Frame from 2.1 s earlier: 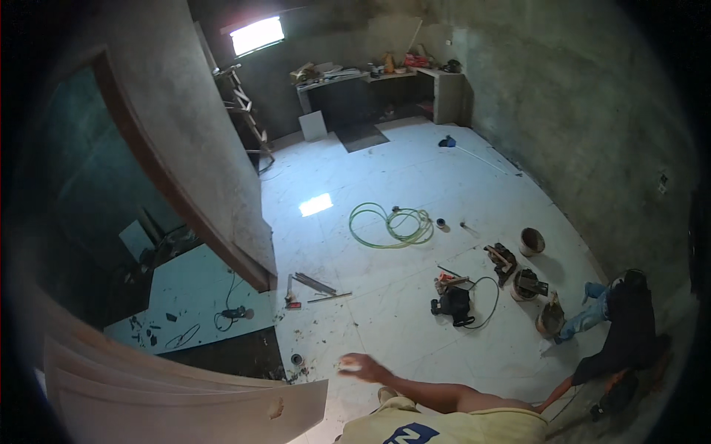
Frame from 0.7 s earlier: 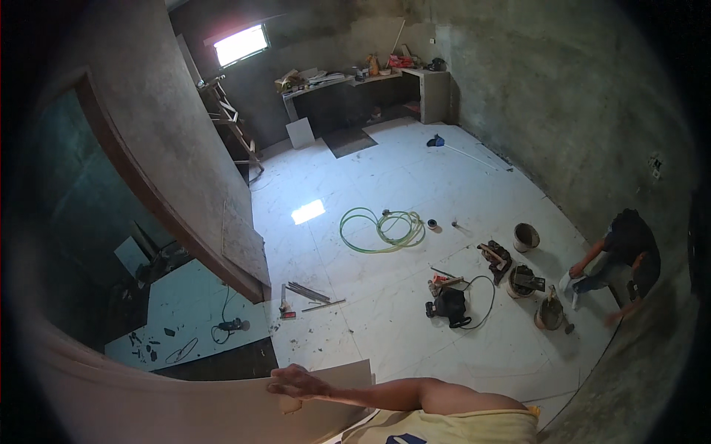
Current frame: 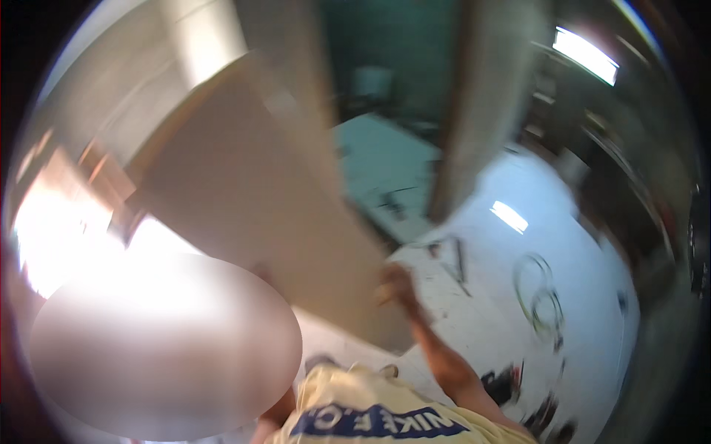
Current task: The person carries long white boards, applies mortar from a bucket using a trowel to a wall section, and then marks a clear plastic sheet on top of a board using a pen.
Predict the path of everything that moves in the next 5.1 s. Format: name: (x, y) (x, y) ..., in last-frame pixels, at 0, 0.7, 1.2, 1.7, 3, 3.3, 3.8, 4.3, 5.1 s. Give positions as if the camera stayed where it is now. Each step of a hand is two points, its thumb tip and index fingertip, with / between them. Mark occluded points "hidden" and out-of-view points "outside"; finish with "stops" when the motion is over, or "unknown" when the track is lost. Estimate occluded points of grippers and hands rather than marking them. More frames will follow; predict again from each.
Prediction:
long plain white boards: hidden (298, 299) (248, 282) (237, 259) (141, 217) (127, 209) (110, 206) (91, 205) (78, 224)
left hand: (264, 269)/(263, 260) (244, 309)/(266, 307) (159, 269)/(166, 261) (165, 241)/(174, 243) (99, 214)/(97, 214) (91, 209)/(88, 212) (83, 206)/(78, 208) (68, 201)/(64, 201) (64, 220)/(61, 224)
right hand: (378, 284)/(381, 277) (394, 305)/(405, 311) (352, 285)/(365, 288) (325, 277)/(335, 287) (193, 217)/(204, 221) (169, 206)/(178, 209) (139, 204)/(147, 206) (113, 201)/(119, 202) (94, 221)/(98, 225)

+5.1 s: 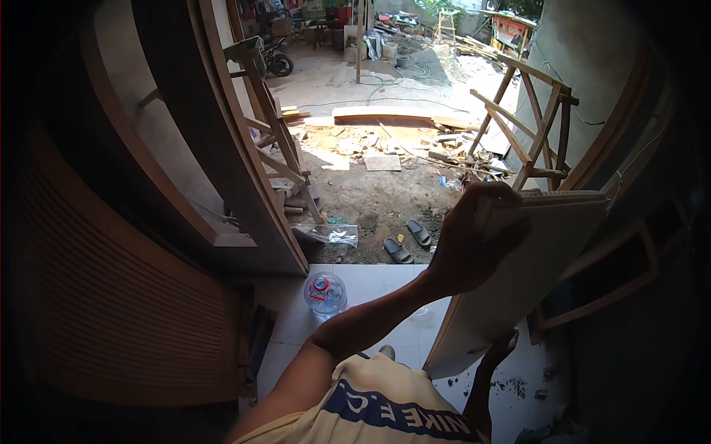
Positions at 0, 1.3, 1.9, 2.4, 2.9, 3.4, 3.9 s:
long plain white boards: (517, 283) (524, 155) (469, 119) (397, 153) (394, 309) (380, 357) (373, 365)
left hand: (526, 234)/(508, 198) (498, 121)/(497, 107) (483, 101)/(478, 89) (428, 119)/(412, 120) (389, 384)/(384, 401) (363, 421)/(368, 423) (351, 427)/(354, 427)
right hand: (515, 332)/(504, 330) (499, 197)/(497, 198) (467, 162)/(460, 166) (417, 175)/(414, 180) (387, 284)/(382, 269) (373, 346)/(376, 331) (365, 355)/(369, 344)

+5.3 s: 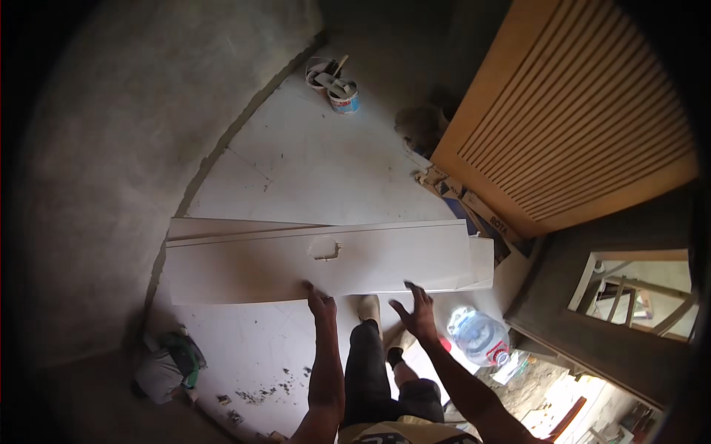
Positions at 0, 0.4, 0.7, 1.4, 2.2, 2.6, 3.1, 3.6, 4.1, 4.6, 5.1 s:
long white board with a hole: (317, 264) (374, 222) (366, 218) (336, 160) stops
long plain white boards: (322, 225) (380, 209) (352, 206) hidden hidden hidden hidden hidden hidden hidden hidden
plastering trowel: (336, 85) (336, 85) (336, 85) (336, 85) (336, 85) (336, 85) (329, 89) (301, 85) (302, 91) stops
left hand: (303, 284)/(309, 277) (350, 246)/(356, 243) (357, 241)/(361, 242) (356, 257)/(356, 262) (331, 120)/(319, 127) (334, 102)/(318, 103) (319, 96)/(313, 107) (313, 95)/(311, 107) stops
right hand: (389, 303)/(404, 282) (449, 367)/(452, 370) (425, 351)/(424, 356) (460, 333)/(460, 329) (420, 71)/(422, 79) (351, 92)/(358, 91) (336, 102)/(343, 97) (311, 87)/(310, 88) (331, 89)/(334, 91) (322, 82)/(324, 84) (323, 89)/(324, 88)

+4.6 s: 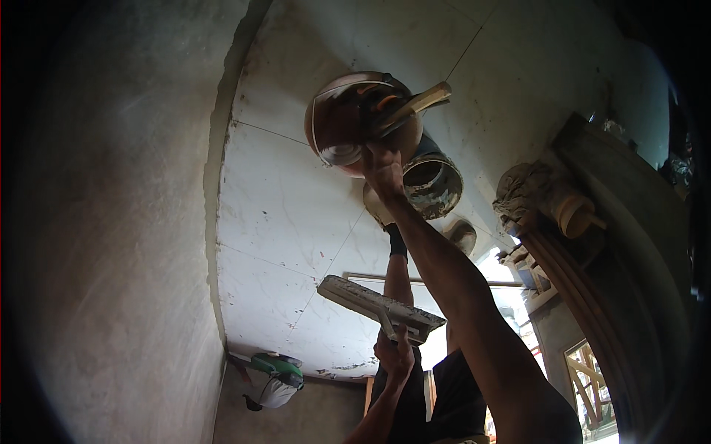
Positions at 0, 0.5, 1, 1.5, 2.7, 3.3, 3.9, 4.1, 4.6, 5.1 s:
plastering trowel: (380, 307) (378, 304) (380, 309) (386, 316) (388, 318) (394, 279) (412, 183) stops
pen: hidden hidden hidden hidden hidden (453, 183) (543, 354) (486, 377) (460, 416) hidden
left hand: (403, 325)/(395, 320) (403, 321)/(394, 318) (399, 324)/(393, 321) (397, 330)/(392, 326) (400, 335)/(390, 331) (403, 294)/(390, 285) (384, 270)/(374, 266) (362, 338)/(353, 325) (419, 327)/(404, 306) (410, 369)/(403, 353)
right hand: (365, 145)/(369, 148) (375, 174)/(377, 170) (436, 192)/(436, 189) (425, 170)/(432, 163) (425, 169)/(430, 169) (434, 192)/(435, 186) (535, 366)/(540, 351) (483, 379)/(484, 372) (460, 417)/(463, 412) (437, 403)/(434, 399)

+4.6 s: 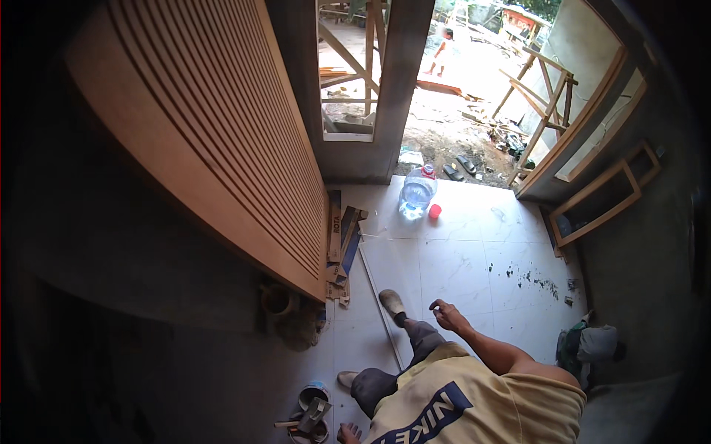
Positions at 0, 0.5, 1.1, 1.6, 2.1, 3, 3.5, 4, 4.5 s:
long white board with a hole: (391, 322) (391, 322) (391, 322) (391, 322) (390, 302) (388, 295) (388, 293) (400, 307) (395, 334)
long plain white boards: hidden hidden hidden (373, 237) (375, 239) (376, 233) (378, 232) (417, 245) hidden
left hand: (341, 420)/(344, 420) (388, 397)/(388, 396) (472, 375)/(471, 376) (439, 378)/(442, 387) (423, 384)/(424, 395) (419, 388)/(423, 392) (414, 394)/(415, 401) (382, 401)/(376, 414) (382, 396)/(373, 411)
right hand: (436, 312)/(433, 308) (491, 259)/(491, 263) (479, 233)/(488, 240) (427, 263)/(433, 258) (380, 245)/(379, 235) (379, 235)/(383, 227) (384, 232)/(387, 219) (425, 246)/(432, 236) (422, 257)/(425, 248)

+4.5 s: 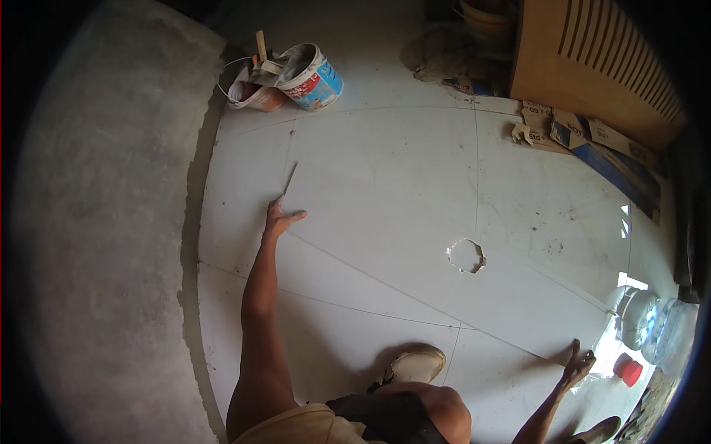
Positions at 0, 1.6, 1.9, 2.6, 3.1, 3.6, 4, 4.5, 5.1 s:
long white board with a hole: (439, 253) (443, 273) (452, 280) (484, 158) (433, 279) (432, 276) (434, 269) (435, 268) (500, 304)
pen: hidden (584, 355) (598, 359) hidden hidden hidden hidden hidden (592, 378)
left hand: (305, 215)/(280, 197) (301, 214)/(282, 198) (281, 195)/(275, 202) (238, 187)/(252, 178) (228, 210)/(248, 197) (280, 211)/(274, 208) (292, 205)/(285, 204) (297, 203)/(286, 199) (284, 196)/(279, 195)
right hand: (578, 342)/(589, 351) (580, 346)/(587, 354) (597, 345)/(594, 355) (617, 319)/(618, 315) (595, 335)/(605, 335) (588, 357)/(588, 362) (586, 350)/(590, 355) (586, 350)/(586, 359) (590, 370)/(591, 376)

